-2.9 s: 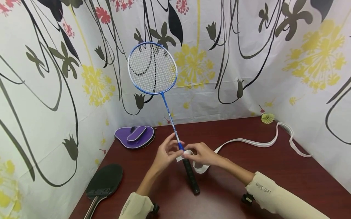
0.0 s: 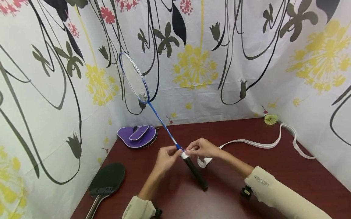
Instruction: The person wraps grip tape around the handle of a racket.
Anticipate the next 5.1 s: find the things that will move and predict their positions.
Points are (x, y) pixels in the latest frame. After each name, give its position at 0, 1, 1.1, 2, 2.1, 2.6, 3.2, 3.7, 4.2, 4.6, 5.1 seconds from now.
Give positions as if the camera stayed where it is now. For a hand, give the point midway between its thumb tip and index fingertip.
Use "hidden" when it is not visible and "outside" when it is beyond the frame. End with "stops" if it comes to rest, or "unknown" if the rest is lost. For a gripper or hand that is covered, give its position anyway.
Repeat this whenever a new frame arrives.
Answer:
blue and white badminton racket: (156, 114) (164, 112) (164, 111) (160, 114) (160, 114) (161, 113) (159, 117) (158, 117) (162, 114) (161, 112) (158, 114)
white grip tape: (253, 143) (253, 143) (252, 143) (250, 141) (250, 141) (250, 142) (249, 142) (249, 141) (248, 142) stops

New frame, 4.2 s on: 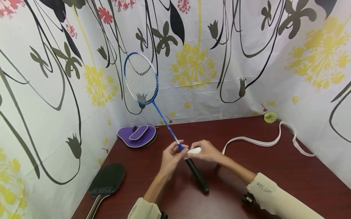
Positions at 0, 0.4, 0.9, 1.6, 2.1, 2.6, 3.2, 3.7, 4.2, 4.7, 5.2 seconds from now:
left hand: (189, 145) (187, 144) (185, 144) (187, 145) (186, 141) (183, 141) (181, 139) (184, 137) (185, 136) (186, 139) (188, 140)

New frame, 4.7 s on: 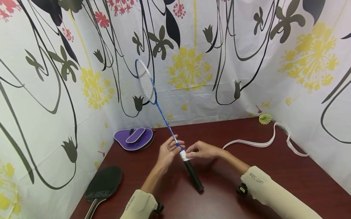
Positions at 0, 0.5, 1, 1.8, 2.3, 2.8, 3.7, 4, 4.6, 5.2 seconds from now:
white grip tape: (240, 141) (239, 143) (238, 145) (238, 149) (238, 151) (239, 151) (238, 153) stops
right hand: (189, 157) (189, 158) (188, 158) (186, 162) (187, 159) (188, 161) (189, 162) (188, 162) (186, 163) (188, 161)

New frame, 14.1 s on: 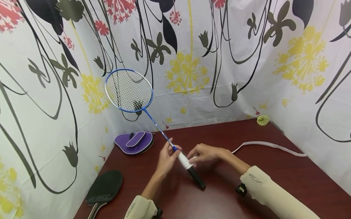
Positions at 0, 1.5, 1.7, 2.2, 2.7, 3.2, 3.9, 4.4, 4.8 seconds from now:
white grip tape: (236, 150) (234, 152) (233, 153) (231, 154) (228, 150) (231, 153) (230, 151) (231, 154) (228, 150)

